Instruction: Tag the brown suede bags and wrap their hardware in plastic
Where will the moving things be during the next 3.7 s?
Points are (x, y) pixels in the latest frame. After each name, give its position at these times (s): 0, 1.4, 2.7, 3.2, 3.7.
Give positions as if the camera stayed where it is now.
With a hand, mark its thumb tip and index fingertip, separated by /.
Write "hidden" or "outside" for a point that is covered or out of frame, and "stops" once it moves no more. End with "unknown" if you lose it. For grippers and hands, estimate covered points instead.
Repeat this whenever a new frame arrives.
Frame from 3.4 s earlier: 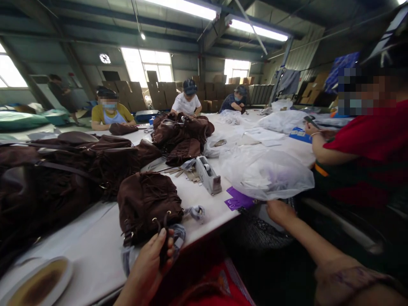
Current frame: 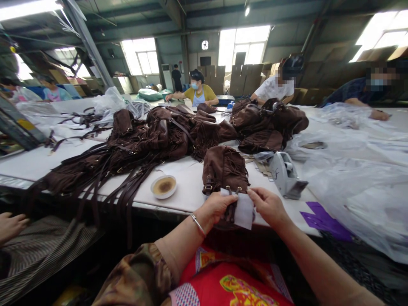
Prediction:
left hand: (241, 197)/(239, 198) (230, 187)/(237, 198) (234, 196)/(235, 208) (232, 194)/(234, 205) (232, 203)/(234, 210)
right hand: (246, 194)/(244, 196) (234, 204)/(233, 206) (235, 203)/(235, 210) (232, 207)/(231, 211) (234, 205)/(235, 205)

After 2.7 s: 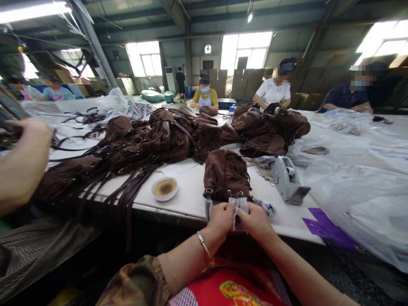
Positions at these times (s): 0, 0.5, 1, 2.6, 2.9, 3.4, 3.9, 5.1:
small translucent plastic sheet: (238, 210) (238, 212) (236, 211) (230, 208) stops
left hand: (236, 200)/(237, 213) (234, 198)/(236, 210) (233, 208)/(235, 214) (233, 201)/(233, 213) (234, 201)/(232, 213) (234, 201)/(233, 213) (231, 204)/(233, 215) (229, 209)/(227, 214)
right hand: (237, 208)/(237, 214) (234, 211)/(233, 215) (236, 210)/(237, 209) (308, 175)/(307, 181) (301, 179)/(303, 182) (304, 193)/(304, 198) (241, 211)/(243, 218) (232, 207)/(232, 208)

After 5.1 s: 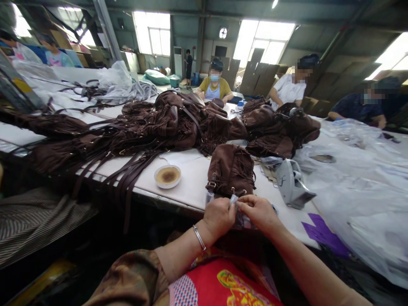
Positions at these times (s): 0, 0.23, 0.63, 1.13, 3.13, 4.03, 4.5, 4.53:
left hand: (234, 205)/(231, 210) (236, 203)/(234, 214) (238, 200)/(240, 209) (240, 202)/(241, 209) (233, 211)/(230, 220) (228, 218)/(231, 207) (229, 213)/(230, 213) (230, 213)/(231, 213)

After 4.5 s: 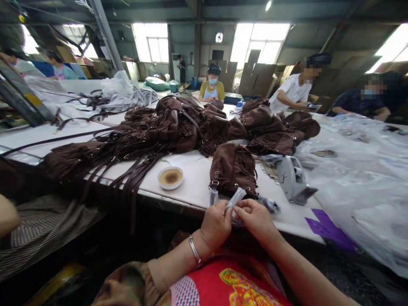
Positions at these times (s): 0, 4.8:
brown ruched suede bag with wrapped strap: (271, 144) (275, 134)
left hand: (231, 209)/(232, 210) (278, 117)/(276, 118)

